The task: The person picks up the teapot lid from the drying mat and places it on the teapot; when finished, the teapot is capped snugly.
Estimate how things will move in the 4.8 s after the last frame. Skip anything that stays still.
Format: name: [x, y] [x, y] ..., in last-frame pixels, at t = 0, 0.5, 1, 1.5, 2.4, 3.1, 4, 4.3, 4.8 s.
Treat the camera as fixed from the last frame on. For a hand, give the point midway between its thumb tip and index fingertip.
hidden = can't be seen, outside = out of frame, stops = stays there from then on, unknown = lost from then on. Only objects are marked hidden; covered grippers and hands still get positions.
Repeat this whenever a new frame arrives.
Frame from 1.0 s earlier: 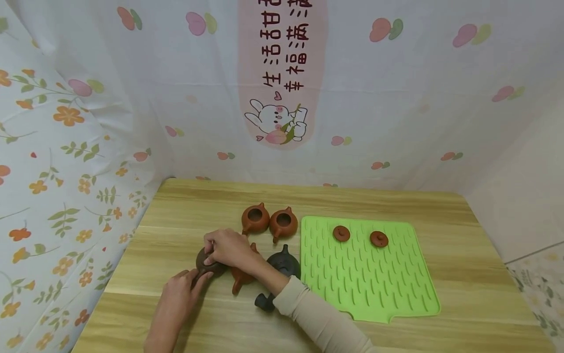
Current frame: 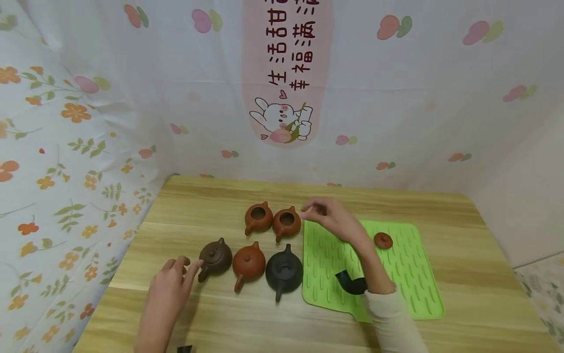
red clay teapot lid: [383, 240] [383, 240] [382, 239] [382, 240] [367, 231] [362, 232] [340, 234] [338, 234] [325, 232]
left hand: [198, 266] [252, 245] [281, 237] stops
right hand: [302, 216] [378, 227] [383, 239] [385, 239] [372, 233] [365, 233] [344, 237] [342, 237] [328, 235]

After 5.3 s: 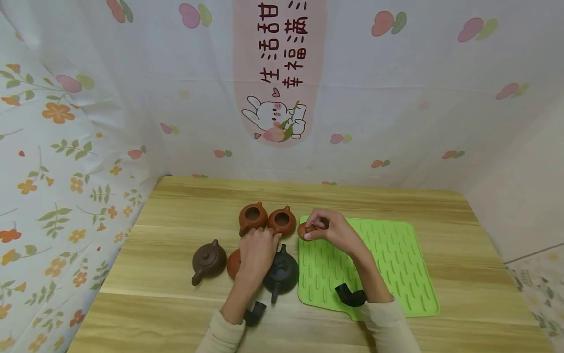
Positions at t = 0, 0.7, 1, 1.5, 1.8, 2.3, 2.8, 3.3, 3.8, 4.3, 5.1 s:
red clay teapot lid: [306, 230] [293, 224] [286, 221] stops
left hand: [278, 238] [278, 239] [278, 239] [277, 238] [277, 238] [278, 238] [277, 238] [277, 238] [279, 238] [248, 214] [243, 221]
right hand: [309, 234] [296, 228] [289, 223] [283, 220] [282, 219] [282, 219] [282, 220] [282, 220] [316, 215] [349, 220] [345, 229]

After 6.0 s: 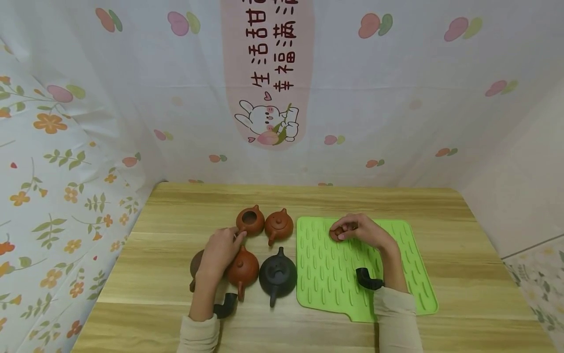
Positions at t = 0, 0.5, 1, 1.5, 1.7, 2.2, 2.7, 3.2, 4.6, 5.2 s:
red clay teapot lid: [337, 233] [337, 233] [336, 232] [336, 233] [336, 234] [338, 235] [336, 235] [324, 234] [269, 211] [257, 211]
right hand: [339, 235] [340, 236] [339, 234] [338, 234] [339, 234] [341, 235] [339, 235] [326, 235] [269, 212] [258, 211]

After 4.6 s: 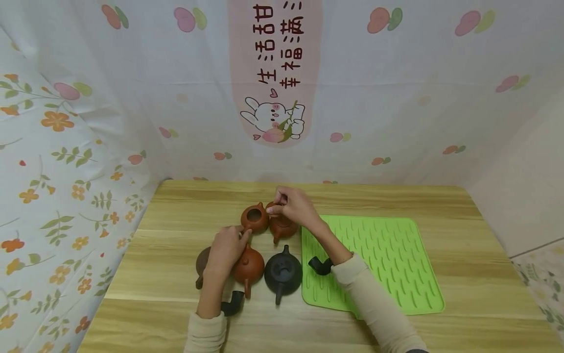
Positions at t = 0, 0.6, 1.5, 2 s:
red clay teapot lid: [274, 209] [263, 209] [254, 215] [255, 215]
right hand: [275, 210] [263, 209] [255, 215] [255, 215]

